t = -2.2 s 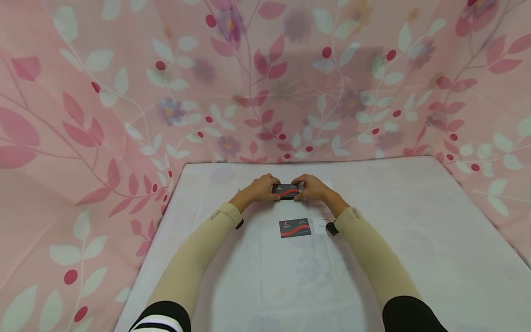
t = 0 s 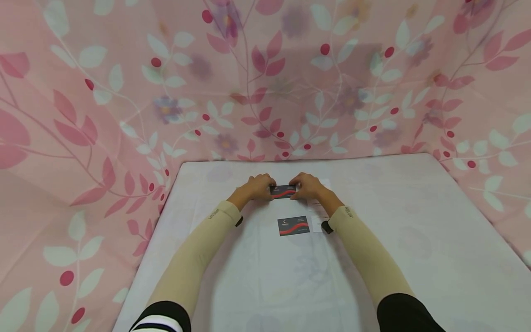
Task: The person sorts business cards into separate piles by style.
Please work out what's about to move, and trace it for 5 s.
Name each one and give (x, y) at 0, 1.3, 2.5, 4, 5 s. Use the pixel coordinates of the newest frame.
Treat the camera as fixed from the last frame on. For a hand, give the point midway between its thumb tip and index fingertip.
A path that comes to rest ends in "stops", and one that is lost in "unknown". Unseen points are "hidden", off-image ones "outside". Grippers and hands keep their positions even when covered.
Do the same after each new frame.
left hand: (273, 193) (275, 192) (274, 195) (279, 200) (281, 229)
right hand: (288, 192) (292, 191) (289, 192) (295, 197) (298, 226)

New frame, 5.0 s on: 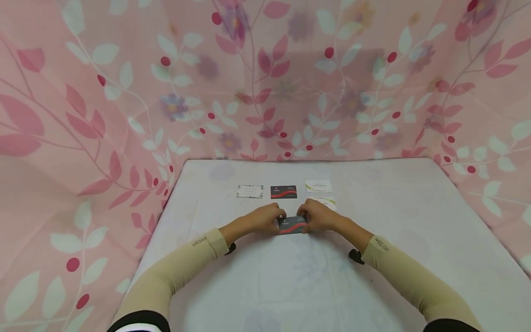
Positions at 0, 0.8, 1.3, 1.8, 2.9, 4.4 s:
dark business card with red wave: (292, 225) (290, 218) (287, 213) (286, 201) (285, 190) (286, 192)
left hand: (282, 227) (280, 222) (277, 213) (277, 202) (276, 193) (275, 195)
right hand: (298, 225) (294, 217) (292, 214) (290, 203) (289, 191) (289, 194)

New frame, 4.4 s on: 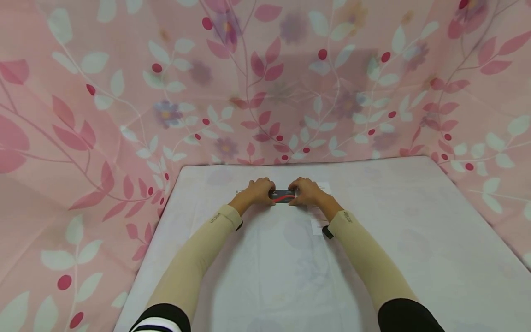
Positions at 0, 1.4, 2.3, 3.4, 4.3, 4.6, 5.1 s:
white business card with gold accent: (324, 186) hidden (319, 187) (319, 199) stops
left hand: (273, 199) (280, 195) (309, 190) (307, 201) stops
right hand: (287, 197) (293, 191) (321, 188) (321, 199) stops

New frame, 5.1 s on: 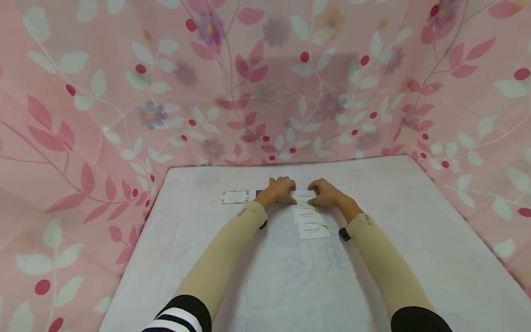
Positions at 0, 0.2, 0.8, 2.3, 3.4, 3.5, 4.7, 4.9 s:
white business card with gold accent: (307, 215) (307, 215) (307, 215) (308, 220) (307, 206) (306, 205) (304, 193) (304, 193)
left hand: (294, 197) (295, 197) (301, 198) (298, 219) (296, 208) (296, 206) (295, 195) (295, 195)
right hand: (307, 196) (308, 196) (313, 201) (313, 220) (311, 205) (310, 205) (309, 194) (309, 194)

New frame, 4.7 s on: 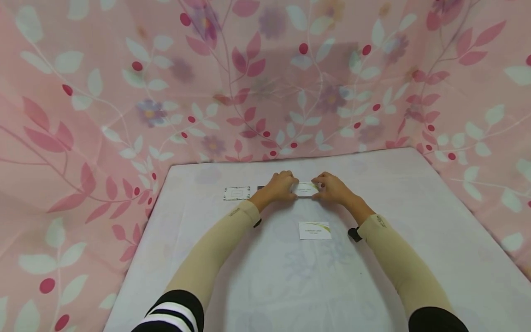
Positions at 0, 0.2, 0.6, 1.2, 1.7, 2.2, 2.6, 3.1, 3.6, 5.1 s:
left hand: (296, 191) (297, 191) (297, 193) (296, 194) (295, 192) (295, 193) (295, 195) (295, 193) (300, 194) (304, 223)
right hand: (310, 190) (311, 190) (311, 192) (311, 192) (310, 192) (312, 192) (311, 191) (312, 191) (318, 194) (319, 223)

